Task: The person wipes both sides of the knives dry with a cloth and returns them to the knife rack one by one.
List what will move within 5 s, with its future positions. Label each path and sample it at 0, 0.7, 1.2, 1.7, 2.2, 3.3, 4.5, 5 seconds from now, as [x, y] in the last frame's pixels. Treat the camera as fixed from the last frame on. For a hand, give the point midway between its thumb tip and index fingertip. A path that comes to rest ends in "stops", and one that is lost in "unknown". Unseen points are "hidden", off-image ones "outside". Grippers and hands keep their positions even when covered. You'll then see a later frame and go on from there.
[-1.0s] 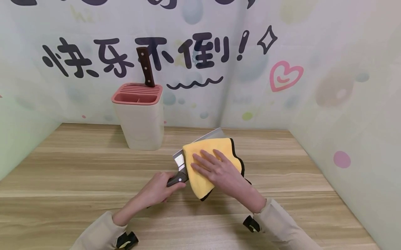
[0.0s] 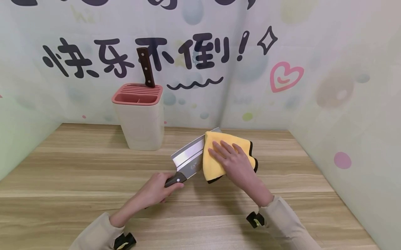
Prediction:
yellow cloth with black trim: [227, 156] [234, 152] [234, 153] [227, 158] [217, 162] [208, 168] [232, 154] [237, 152]
right hand: [217, 155] [225, 151] [225, 151] [215, 157] [206, 161] [198, 170] [223, 152] [228, 150]

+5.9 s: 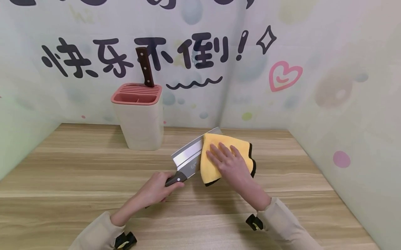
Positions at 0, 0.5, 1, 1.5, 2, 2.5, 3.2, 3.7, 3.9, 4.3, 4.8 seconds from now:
yellow cloth with black trim: [225, 158] [212, 166] [207, 168] [206, 167] [214, 163] [226, 157] [234, 152] [235, 152] [232, 153] [227, 154] [218, 159]
right hand: [214, 156] [201, 167] [195, 172] [195, 171] [205, 164] [215, 155] [225, 150] [225, 150] [222, 151] [217, 153] [206, 159]

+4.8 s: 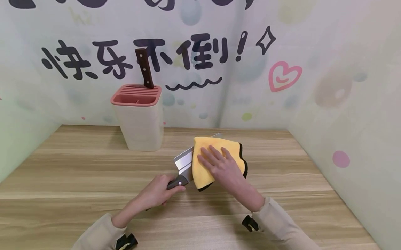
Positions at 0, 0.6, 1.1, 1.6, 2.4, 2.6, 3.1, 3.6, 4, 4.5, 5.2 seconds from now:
yellow cloth with black trim: [217, 160] [207, 167] [207, 167] [215, 162] [230, 154] [230, 153] [229, 155] [219, 160] [210, 166] [204, 168] [203, 165]
right hand: [205, 160] [196, 168] [196, 169] [204, 162] [220, 152] [221, 151] [218, 153] [207, 159] [199, 166] [192, 172] [192, 167]

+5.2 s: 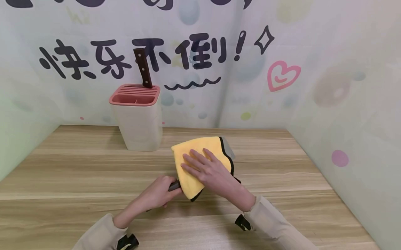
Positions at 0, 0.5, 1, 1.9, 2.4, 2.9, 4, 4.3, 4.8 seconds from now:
yellow cloth with black trim: [202, 165] [208, 162] [218, 157] [231, 151] [226, 154] [214, 161] [207, 165] [210, 163] [219, 158]
right hand: [191, 167] [198, 162] [209, 155] [222, 149] [215, 152] [202, 160] [197, 169] [201, 165] [208, 158]

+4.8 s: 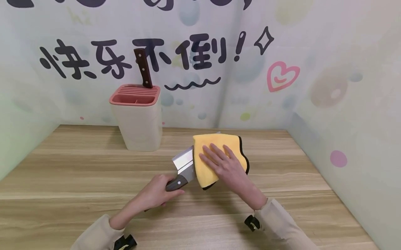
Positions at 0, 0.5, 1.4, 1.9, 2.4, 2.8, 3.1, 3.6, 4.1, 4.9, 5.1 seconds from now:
steel cleaver with dark wooden handle: [190, 165] [189, 164] [187, 160] [187, 159] [185, 155] [184, 155] [184, 156] [184, 159] [185, 158] [186, 160] [187, 162]
yellow cloth with black trim: [219, 158] [226, 154] [235, 151] [232, 148] [226, 150] [214, 154] [204, 164] [204, 166] [205, 165] [212, 156] [216, 154]
left hand: [180, 191] [178, 192] [175, 182] [176, 183] [177, 177] [180, 171] [179, 169] [180, 171] [180, 172] [180, 175] [180, 177]
right hand: [208, 158] [217, 153] [227, 150] [226, 149] [218, 150] [206, 153] [196, 162] [193, 169] [195, 168] [203, 156] [206, 153]

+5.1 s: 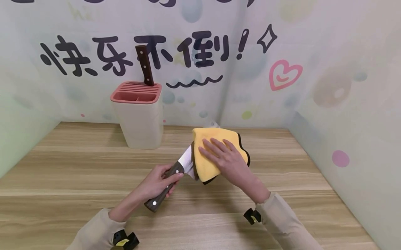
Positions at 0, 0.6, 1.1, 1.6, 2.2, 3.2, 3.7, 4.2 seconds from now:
yellow cloth with black trim: [218, 153] [227, 146] [230, 145] [224, 150] [212, 158] [209, 158] [221, 146] [228, 140]
right hand: [208, 152] [217, 146] [223, 144] [214, 150] [203, 158] [200, 159] [210, 147] [219, 140]

